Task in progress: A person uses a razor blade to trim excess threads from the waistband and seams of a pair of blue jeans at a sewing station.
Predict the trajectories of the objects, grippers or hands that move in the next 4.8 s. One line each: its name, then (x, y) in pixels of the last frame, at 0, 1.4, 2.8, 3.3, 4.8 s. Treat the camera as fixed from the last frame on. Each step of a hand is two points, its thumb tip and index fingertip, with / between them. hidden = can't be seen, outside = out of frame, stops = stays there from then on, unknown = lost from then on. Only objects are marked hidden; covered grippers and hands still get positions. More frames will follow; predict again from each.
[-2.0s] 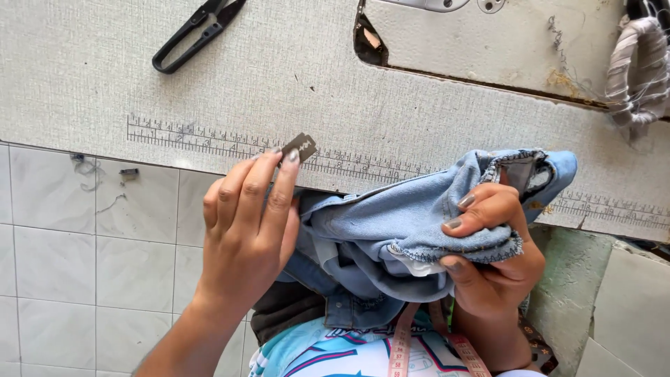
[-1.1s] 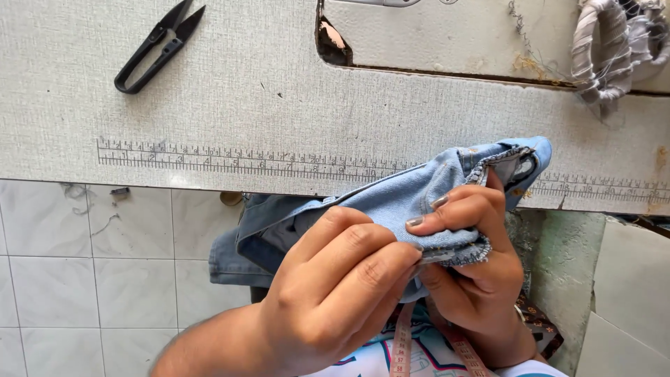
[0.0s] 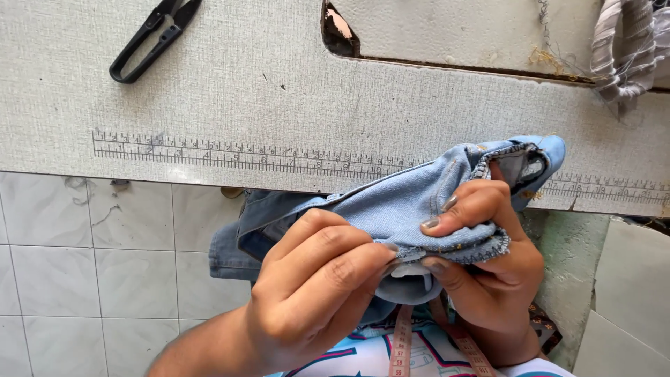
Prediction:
razor blade: (403, 257) (416, 265) (414, 266) (531, 99) (585, 160)
light blue jeans: (387, 213) (382, 212) (386, 204) (439, 267) outside
left hand: (381, 261)/(386, 254) (393, 277)/(391, 254) (377, 270)/(390, 256) (490, 141)/(526, 130) outside
right hand: (431, 258)/(426, 253) (437, 258)/(432, 257) (441, 263)/(437, 262) (455, 349)/(486, 352) outside/(331, 358)

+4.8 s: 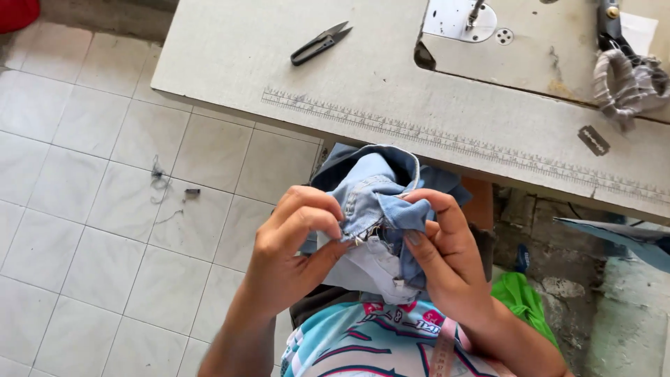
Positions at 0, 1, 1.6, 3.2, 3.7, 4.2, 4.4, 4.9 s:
light blue jeans: (372, 215) (429, 209) (452, 179) (494, 223) (498, 237) (443, 230) (401, 222) (352, 208)
left hand: (349, 232)/(336, 233) (483, 184)/(497, 148) (487, 192)/(475, 179) (491, 265)/(473, 254) (474, 240)/(474, 237) (394, 232)/(381, 237) (306, 180)/(323, 179) (271, 145)/(289, 160)
right hand: (411, 231)/(406, 204) (476, 195)/(489, 171) (517, 206)/(520, 217) unknown

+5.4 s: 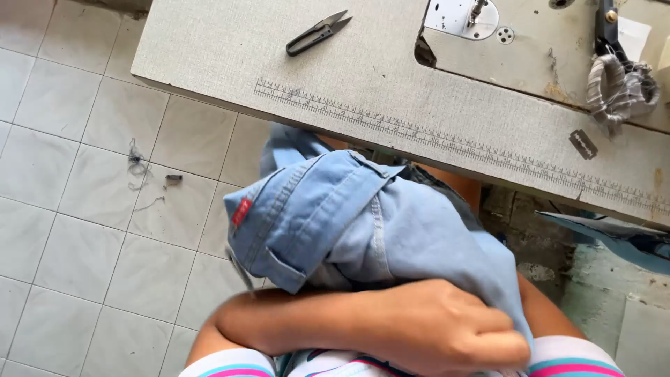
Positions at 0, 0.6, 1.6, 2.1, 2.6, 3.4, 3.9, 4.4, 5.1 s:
light blue jeans: (377, 230) (371, 215) (398, 222) (467, 201) (442, 172) (391, 137) (389, 156) (394, 154) (381, 172)
black thread snips: (318, 34) (350, 25) (610, 129) stops
left hand: (495, 357)/(495, 353) (329, 50)/(344, 39) (320, 197)/(319, 192) (295, 163)/(270, 185) (396, 239)/(423, 224) (315, 24)/(296, 51) (335, 138)/(338, 94) (389, 167)/(373, 166) (364, 230)/(360, 214)
right hand: (386, 225)/(369, 213) (448, 203)/(441, 188) (390, 185)/(375, 162) (412, 112)/(415, 102) (397, 261)/(402, 262) (421, 234)/(453, 206) (369, 223)/(370, 202) (432, 174)/(434, 156) (388, 265)/(388, 265)

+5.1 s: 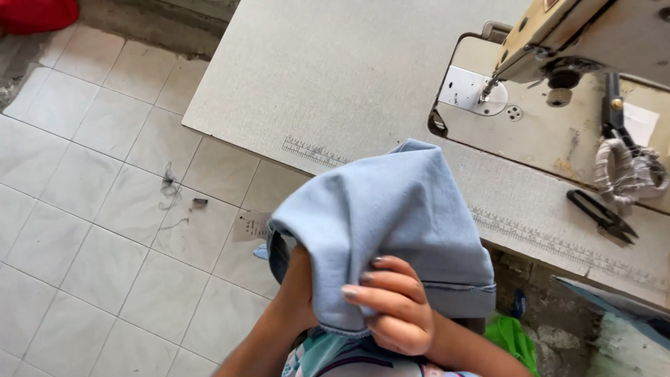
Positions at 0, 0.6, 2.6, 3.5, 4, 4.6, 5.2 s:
light blue jeans: (382, 230) (371, 228) (222, 197) (176, 185) (372, 86) (373, 77) (377, 85)
left hand: (363, 281)/(362, 263) (373, 317)/(389, 283) unknown
right hand: (378, 322)/(379, 321) (389, 306)/(401, 271) (399, 251)/(404, 239) (258, 269)/(277, 252) (483, 170)/(483, 168) (490, 111)/(483, 106) (522, 127)/(519, 135)

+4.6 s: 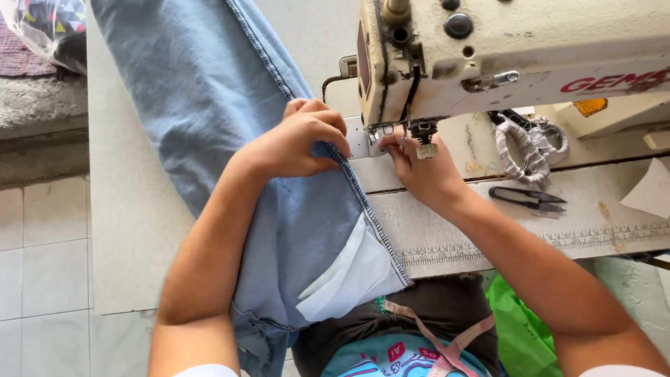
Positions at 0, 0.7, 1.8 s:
light blue jeans: (262, 188) (271, 191) (290, 180)
left hand: (338, 172)/(345, 159) (351, 149)/(345, 145) (355, 127)/(348, 118)
right hand: (390, 147)/(382, 145) (425, 154)/(427, 159) (398, 211)/(396, 205)

